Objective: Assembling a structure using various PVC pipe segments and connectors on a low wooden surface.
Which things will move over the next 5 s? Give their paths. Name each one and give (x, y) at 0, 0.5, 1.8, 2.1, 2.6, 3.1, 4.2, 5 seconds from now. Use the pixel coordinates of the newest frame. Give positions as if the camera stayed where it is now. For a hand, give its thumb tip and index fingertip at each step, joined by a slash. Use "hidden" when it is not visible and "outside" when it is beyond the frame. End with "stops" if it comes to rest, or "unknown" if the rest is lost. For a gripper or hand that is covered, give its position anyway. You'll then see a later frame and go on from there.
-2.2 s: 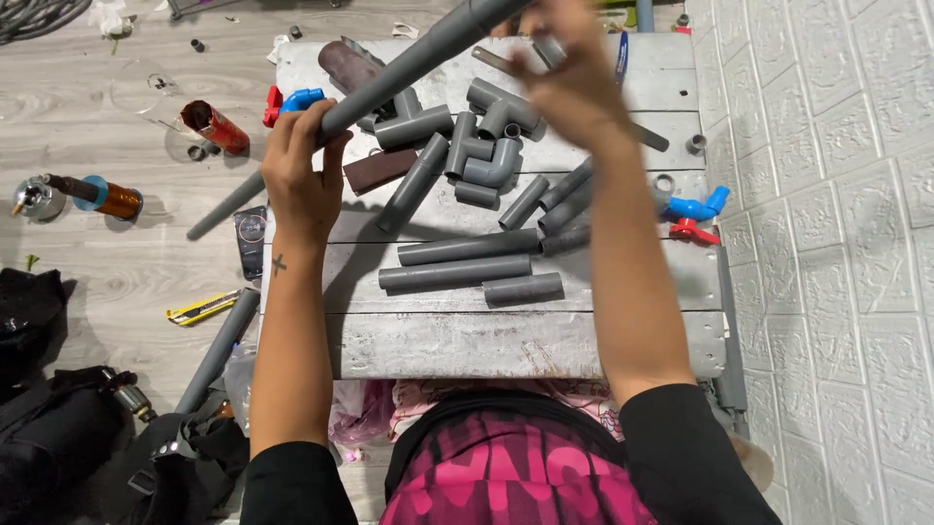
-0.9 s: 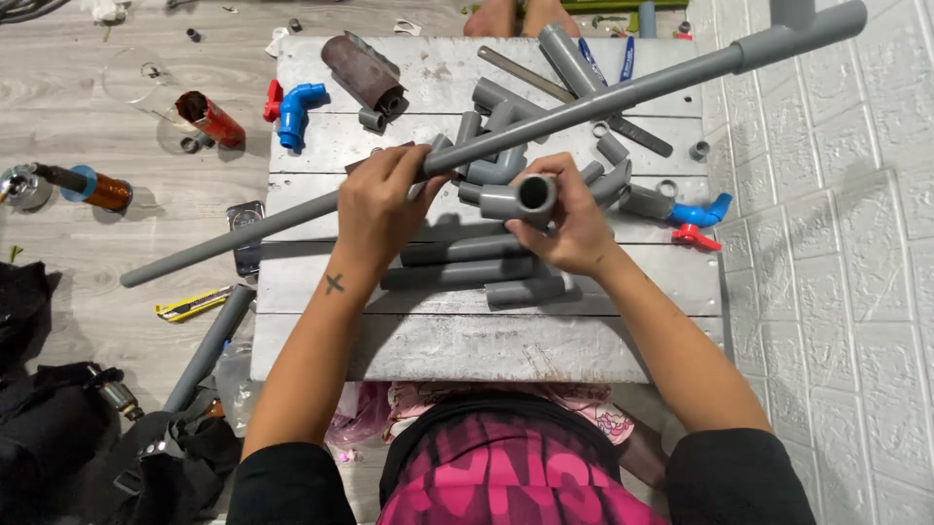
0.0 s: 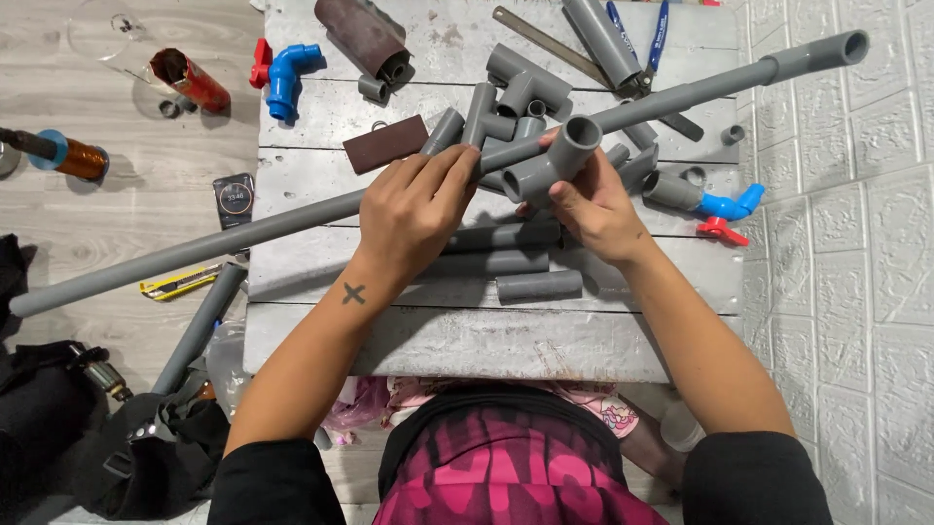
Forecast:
long gray PVC pipe: (416, 193) (442, 170) (282, 86) (283, 86) (286, 84) (284, 85) (248, 94) (264, 37)
gray PVC tee fitting: (814, 57) (872, 71) (666, 102) (657, 110) (651, 113) (647, 115) (641, 98) (642, 153)
large gray PVC tee fitting: (558, 159) (541, 173) (727, 51) (717, 49) (710, 54) (703, 48) (625, 128) (618, 97)
left hand: (470, 164)/(474, 147) (468, 163)/(472, 141) (338, 91)/(344, 69) (336, 94)/(341, 69) (336, 102)/(343, 68) (333, 101)/(342, 69) (326, 95)/(286, 77) (249, 58)/(123, 46)
right hand: (556, 181)/(543, 141) (532, 202)/(542, 158) (687, 87)/(781, 12) (669, 101)/(764, 30) (673, 109)/(787, 8) (660, 114)/(771, 12) (642, 129)/(637, 85) (628, 127)/(634, 134)

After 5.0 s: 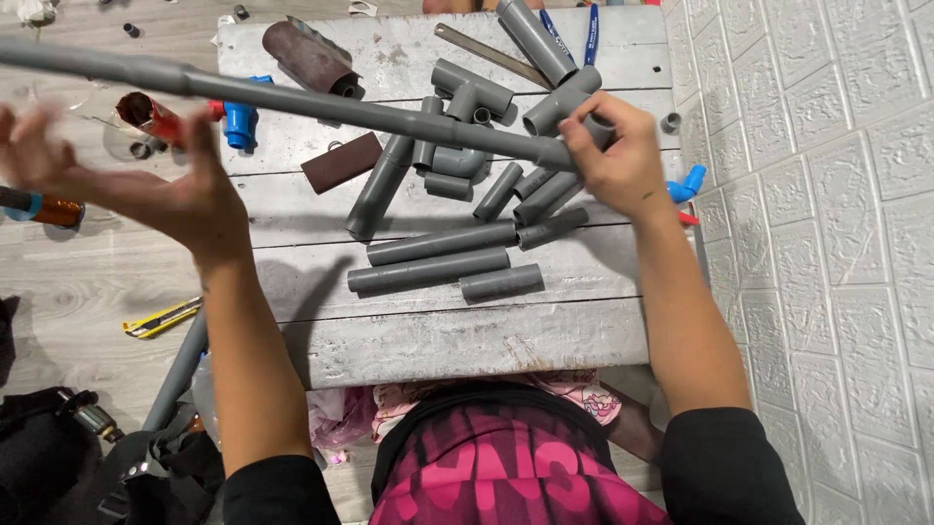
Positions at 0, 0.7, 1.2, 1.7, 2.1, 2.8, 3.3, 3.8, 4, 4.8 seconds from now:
long gray PVC pipe: (219, 88) (126, 118) (136, 114) (126, 111) (136, 110) (134, 115) (150, 124) (159, 122) (185, 118) (195, 121)
gray PVC tee fitting: (575, 153) (369, 242) (350, 258) (346, 259) (349, 256) (346, 260) (345, 265) (347, 271) (379, 275) (377, 277)
short gray PVC bushing: (318, 117) (318, 117) (318, 117) (318, 117) (318, 117) (310, 123) (308, 169) (375, 221) (399, 240) (396, 244)
blue-gray PVC elbow: (464, 162) (464, 162) (464, 162) (450, 167) (405, 199) stops
short gray pipe stub: (448, 187) (448, 187) (448, 187) (434, 215) (426, 235) stops
left hand: (208, 107)/(89, 108) (144, 123)/(157, 97) (138, 127)/(164, 105) (135, 128)/(163, 106) (146, 125)/(170, 108) (143, 129)/(170, 109) (145, 129)/(169, 109) (159, 124)/(186, 111) (193, 132)/(221, 127) (199, 139)/(229, 133)
right hand: (558, 132)/(565, 137) (515, 188)/(489, 182) (475, 199)/(480, 185) (443, 200)/(466, 180) (472, 180)/(459, 159) (336, 127)/(338, 117) (331, 172)/(316, 165) (403, 232)/(408, 225) (430, 258)/(436, 223) (431, 262)/(418, 247)

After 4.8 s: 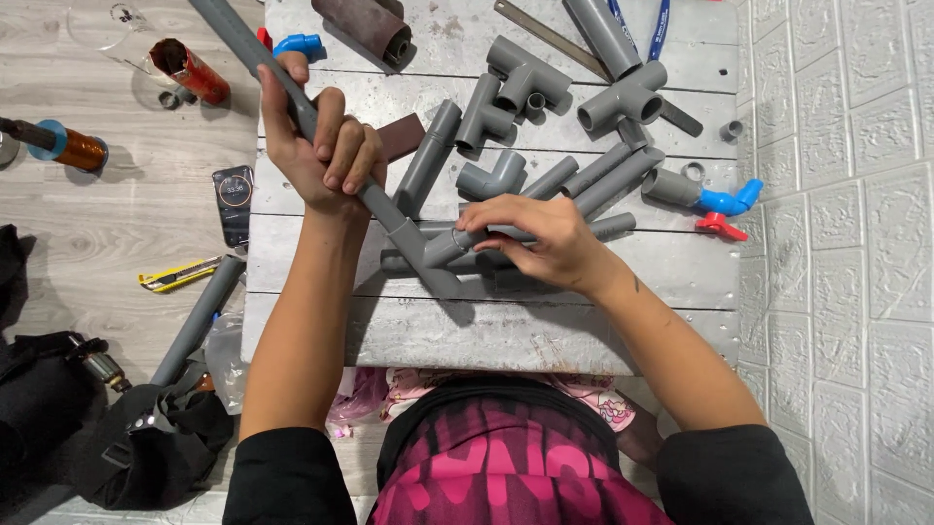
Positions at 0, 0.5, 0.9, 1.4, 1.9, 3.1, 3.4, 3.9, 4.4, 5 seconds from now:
long gray PVC pipe: (255, 61) (242, 69) (142, 92) (156, 89) (176, 71) (251, 82) (258, 82) (288, 81) (319, 88) (322, 86)
gray PVC tee fitting: (426, 258) (426, 258) (471, 220) (480, 220) (450, 223) (434, 250) (433, 255) (443, 260) (445, 282) (450, 283)
short gray PVC bushing: (468, 236) (466, 236) (495, 173) (499, 177) (474, 188) (456, 222) (459, 226) (475, 231) (483, 252) (487, 257)
small gray PVC tee fitting: (482, 114) (482, 114) (482, 114) (482, 114) (482, 114) (459, 167) (478, 128) (511, 213) (510, 242) (518, 235)
short gray pipe with sleeve: (533, 283) (533, 283) (533, 283) (533, 283) (533, 283) (539, 297) (539, 326) (538, 360) (531, 400) hidden
left hand: (256, 82)/(291, 80) (242, 88)/(281, 85) (241, 114)/(276, 135) (259, 112)/(292, 135) (244, 93)/(271, 120) (272, 83)/(295, 106) (281, 83)/(303, 108) (311, 91)/(328, 116) (337, 104)/(353, 131) (348, 105)/(359, 134)
right hand: (482, 249)/(474, 233) (470, 255)/(456, 211) (444, 241)/(497, 146) (461, 230)/(489, 158) (538, 130)/(527, 95) (491, 151)/(460, 132) (517, 131)/(484, 86) (517, 253)/(506, 192) (489, 283)/(497, 246) (500, 264)/(494, 227)

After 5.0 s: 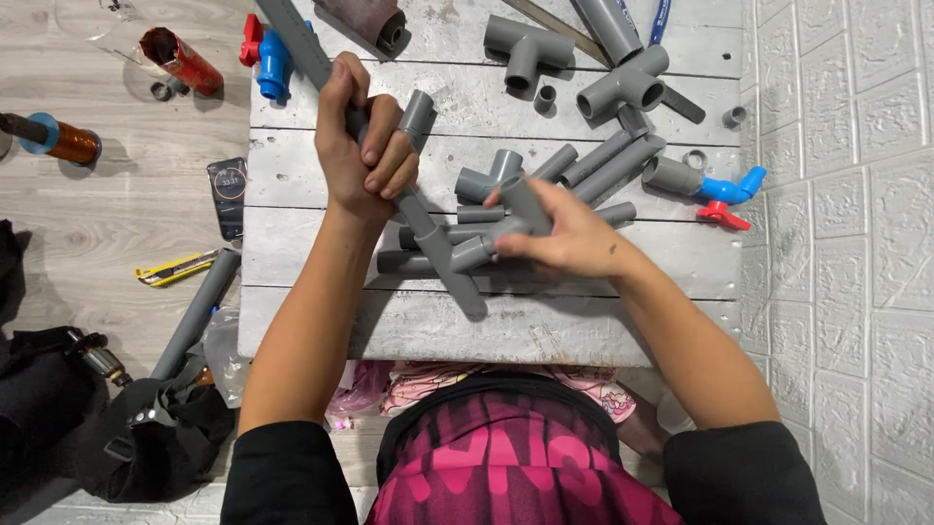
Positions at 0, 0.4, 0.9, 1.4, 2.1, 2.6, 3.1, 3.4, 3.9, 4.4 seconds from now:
long gray PVC pipe: (304, 51) (290, 43) (256, 48) (344, 25) (320, 8) outside outside outside (313, 1) (384, 52)
gray PVC tee fitting: (451, 267) (444, 269) (455, 249) (441, 257) (448, 242) (485, 233) (496, 216) (557, 183) (632, 210) (651, 231)
short gray PVC bushing: (487, 246) (483, 248) (491, 227) (482, 251) (487, 240) (530, 251) (495, 267) (567, 228) (664, 239) (669, 222)
small gray PVC tee fitting: (522, 217) (537, 169) (556, 158) stops
left hand: (334, 72)/(348, 105) (318, 62)/(334, 97) (280, 65)/(309, 99) (317, 50)/outside (296, 53)/(383, 93) (299, 96)/(374, 135) (304, 39)/(322, 130) (275, 8)/(286, 77) (301, 194)/(271, 210) (296, 265)/(256, 295)
right hand: (504, 244)/(498, 204) (500, 229)/(507, 190) (489, 257)/(495, 240) (478, 264)/(475, 263) (474, 251)/(488, 254) (472, 270)/(513, 202) (525, 216)/(517, 218) (543, 228)/(557, 158) (621, 236)/(641, 194) (638, 244)/(649, 210)

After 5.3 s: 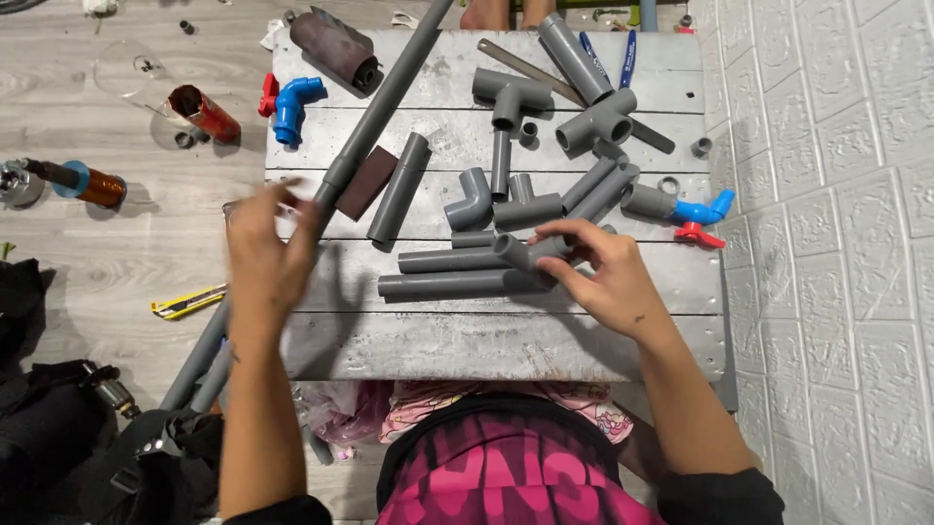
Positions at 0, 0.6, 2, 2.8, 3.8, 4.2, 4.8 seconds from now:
long gray PVC pipe: (343, 172) (335, 196) stops
gray PVC tee fitting: (528, 258) (471, 219) (380, 430) (383, 320) (351, 295) (380, 316) (371, 251)
short gray PVC bushing: (564, 239) (514, 218) (422, 420) hidden (388, 300) hidden hidden
short gray pipe with sleeve: hidden hidden hidden (432, 409) (390, 346) stops
medium gray pipe segment: (457, 284) (457, 284) (457, 284) (457, 284) (457, 284) (457, 284) (472, 268)
left hand: (324, 204)/(318, 184) (484, 223)/(485, 198) (421, 413)/(402, 421) (405, 327)/(398, 309) (374, 271)/(366, 254) (405, 292)/(395, 280) (407, 242)/(384, 253)
right hand: (536, 259)/(535, 228) (568, 236)/(607, 141) (523, 375)/(513, 354) (546, 332)/(555, 337) (530, 292)/(531, 278) (498, 369)/(490, 352) (519, 254)/(520, 225)

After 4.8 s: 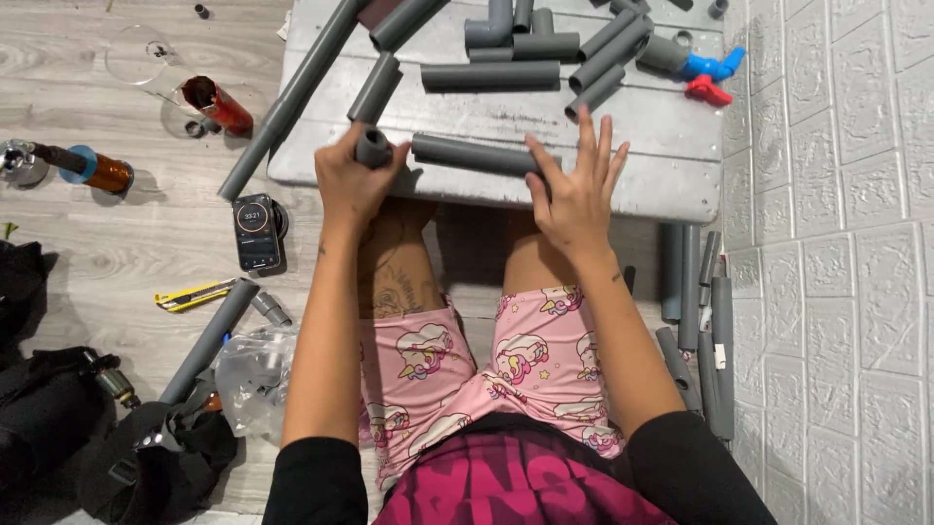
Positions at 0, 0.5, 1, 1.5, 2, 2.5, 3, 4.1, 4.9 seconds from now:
gray PVC tee fitting: (374, 149) (369, 105) (350, 94) (245, 232) (268, 250) (284, 292) (356, 290) (452, 182) (440, 184)
short gray PVC bushing: hidden hidden (385, 116) (257, 219) (252, 243) (266, 286) (372, 300) (479, 207) (468, 208)
medium gray pipe segment: (479, 155) (484, 136) (487, 145) stops
low white wooden table: (504, 58) (504, 58) (504, 58) (504, 58) (503, 111) (523, 96) stops
small gray PVC ring: hidden hidden hidden hidden hidden hidden hidden (589, 159) (479, 213)
left hand: (411, 143)/(387, 153) (399, 101)/(382, 126) (370, 85)/(362, 101) (234, 204)/(242, 206) (248, 221)/(258, 222) (262, 262)/(270, 267) (361, 265)/(360, 274) (480, 174)/(476, 184) (464, 168)/(463, 185)
right hand: (526, 169)/(527, 137) (529, 155)/(541, 98) (571, 156)/(590, 104) (706, 183)/(716, 157) (704, 214)/(719, 181) (714, 244)/(730, 208) (560, 241)/(565, 210) (552, 169)/(553, 158) (477, 226)/(484, 215)

